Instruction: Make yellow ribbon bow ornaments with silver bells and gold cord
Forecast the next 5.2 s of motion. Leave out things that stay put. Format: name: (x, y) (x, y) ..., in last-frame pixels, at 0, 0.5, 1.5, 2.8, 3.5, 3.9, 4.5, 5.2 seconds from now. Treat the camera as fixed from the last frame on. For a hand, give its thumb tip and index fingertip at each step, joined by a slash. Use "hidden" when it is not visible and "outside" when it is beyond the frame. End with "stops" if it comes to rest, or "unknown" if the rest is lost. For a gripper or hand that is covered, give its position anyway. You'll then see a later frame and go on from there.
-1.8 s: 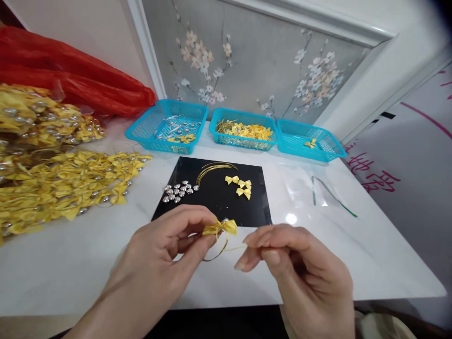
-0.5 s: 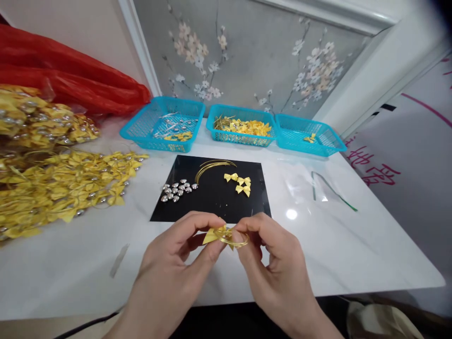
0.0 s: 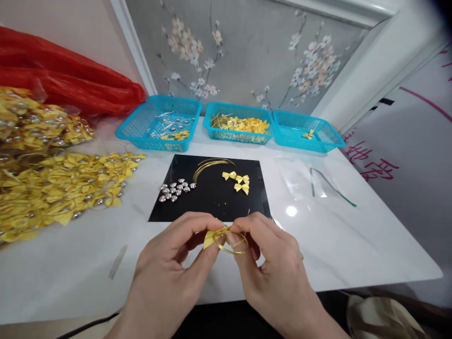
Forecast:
yellow bow ornament with silver bell and gold loop: (218, 237) (220, 240) (209, 247) (224, 235) (219, 231) (216, 242) (214, 241) (219, 245)
sewing needle with yellow thread: hidden (244, 221) (255, 243) hidden hidden hidden hidden hidden
left hand: (215, 236)/(226, 231) (216, 239)/(225, 229) (207, 245)/(209, 249) (221, 248)/(227, 260) (214, 243)/(221, 253) (215, 244)/(221, 253) (212, 240)/(218, 248) (217, 239)/(224, 246)
right hand: (240, 235)/(230, 246) (242, 238)/(229, 249) (276, 218)/(263, 210) unknown

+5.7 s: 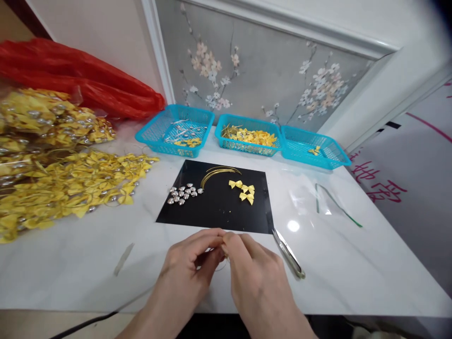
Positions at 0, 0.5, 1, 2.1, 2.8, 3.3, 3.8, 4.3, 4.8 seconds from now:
yellow bow ornament with silver bell and gold loop: (224, 250) (228, 252) (229, 249) (228, 252) (229, 244) (230, 245) (232, 244) (234, 246) (236, 271)
sewing needle with yellow thread: hidden hidden hidden hidden (242, 240) (246, 239) (249, 238) (252, 237) (253, 230)
left hand: (221, 245)/(232, 248) (228, 247)/(231, 260) (226, 242)/(215, 264) (220, 242)/(224, 250) (223, 237)/(221, 259) (228, 244)/(221, 248) (232, 241)/(226, 245) (236, 243)/(229, 247) (238, 258)/(238, 268)
right hand: (242, 249)/(222, 251) (237, 235)/(232, 250) (241, 221)/(242, 227) (230, 245)/(232, 256) (251, 235)/(234, 222) (244, 228)/(243, 213) (239, 233)/(240, 211) (256, 219)/(253, 202) (260, 210)/(256, 197)

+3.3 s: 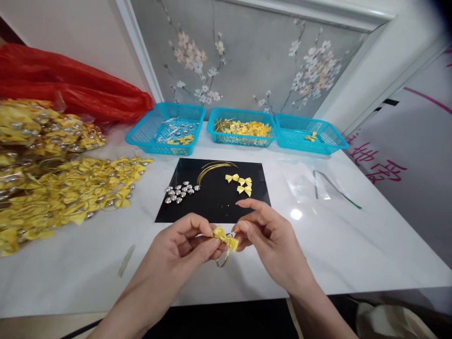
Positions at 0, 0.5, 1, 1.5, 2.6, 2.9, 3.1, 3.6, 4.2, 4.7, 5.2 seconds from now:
yellow bow ornament with silver bell and gold loop: (225, 239) (227, 237) (230, 240) (234, 263) (232, 258) (234, 259) (234, 260) (232, 254) (232, 254) (233, 259) (220, 241)
metal thread snips: (287, 242) (287, 242) hidden hidden (246, 250) (246, 249) (245, 250) (256, 238) (256, 245) (247, 247) (268, 227)
sewing needle with yellow thread: (241, 232) (243, 230) (246, 229) (249, 222) hidden hidden hidden hidden hidden hidden hidden
left hand: (223, 239)/(216, 243) (227, 235)/(221, 239) (232, 237)/(225, 241) (236, 251)/(236, 260) (237, 248)/(236, 257) (237, 250)/(236, 259) (238, 249)/(238, 257) (238, 237)/(232, 253) (236, 225)/(229, 246) (234, 228)/(231, 250) (221, 211)/(216, 229)
right hand: (238, 221)/(237, 206) (234, 226)/(234, 205) (250, 211)/(246, 194) (254, 202)/(250, 189) (257, 245)/(251, 261) (256, 248)/(249, 261) (255, 247)/(247, 260) (266, 240)/(255, 243) (262, 244)/(247, 247) (252, 247)/(241, 259) (271, 230)/(262, 222)

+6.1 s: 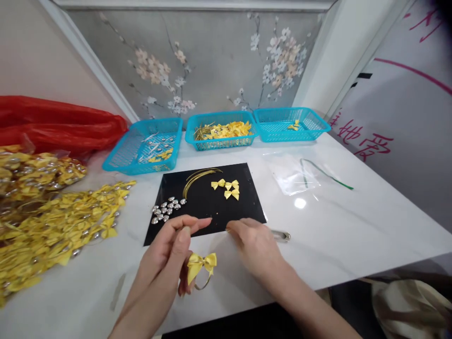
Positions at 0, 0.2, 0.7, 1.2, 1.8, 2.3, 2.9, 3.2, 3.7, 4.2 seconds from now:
yellow bow ornament with silver bell and gold loop: (202, 265) (195, 272) (210, 253) (211, 261) (206, 260) (206, 258) (196, 257) (196, 256) (207, 267) (205, 267)
left hand: (196, 222)/(198, 226) (190, 227)/(193, 222) (199, 262)/(196, 257) (204, 269)/(203, 251) (207, 264)/(206, 275) (200, 268)/(206, 283) (188, 266)/(192, 276) (190, 265)/(192, 271) (205, 274)/(207, 267) (206, 268)/(204, 269)
right hand: (233, 233)/(220, 233) (236, 248)/(215, 232) (228, 255)/(217, 267) (220, 257)/(221, 266) (224, 259)/(217, 271) (215, 279)/(208, 269) (216, 294)/(206, 317) (234, 267)/(218, 266) (216, 257)/(215, 271) (219, 250)/(216, 248)

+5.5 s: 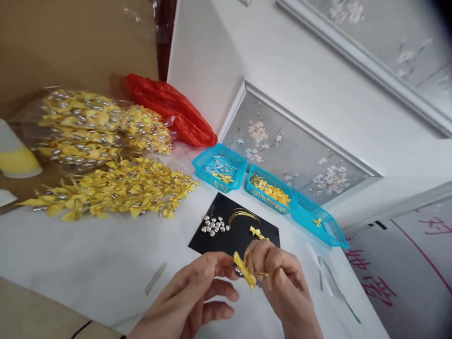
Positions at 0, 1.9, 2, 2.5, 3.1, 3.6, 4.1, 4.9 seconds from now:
yellow bow ornament with silver bell and gold loop: (244, 270) (183, 186) hidden hidden hidden hidden hidden hidden
sewing needle with yellow thread: (272, 277) (272, 277) (272, 277) (272, 277) (264, 275) outside outside outside
right hand: (278, 276)/(271, 293) (183, 195)/(185, 186) (195, 192)/(197, 182) (291, 284)/(289, 284) (262, 272)/(267, 264) outside outside outside

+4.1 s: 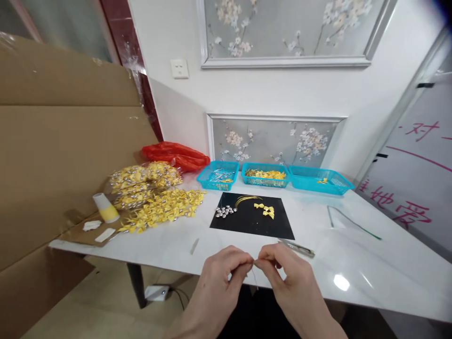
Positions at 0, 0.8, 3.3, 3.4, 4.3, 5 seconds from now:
sewing needle with yellow thread: (254, 264) (248, 247) hidden hidden hidden hidden
white cone spool of yellow thread: (106, 208) (106, 208) (82, 220) (53, 253) (60, 294) (247, 223)
left hand: (249, 259)/(259, 272) (212, 243)/(215, 246) (88, 211)/(86, 207) (38, 246)/(47, 241) (19, 290)/(51, 272) unknown
right hand: (262, 255)/(262, 267) (258, 245)/(250, 254) (147, 233)/(154, 239) (109, 232)/(117, 227) (94, 241)/(99, 232) (250, 227)/(241, 229)

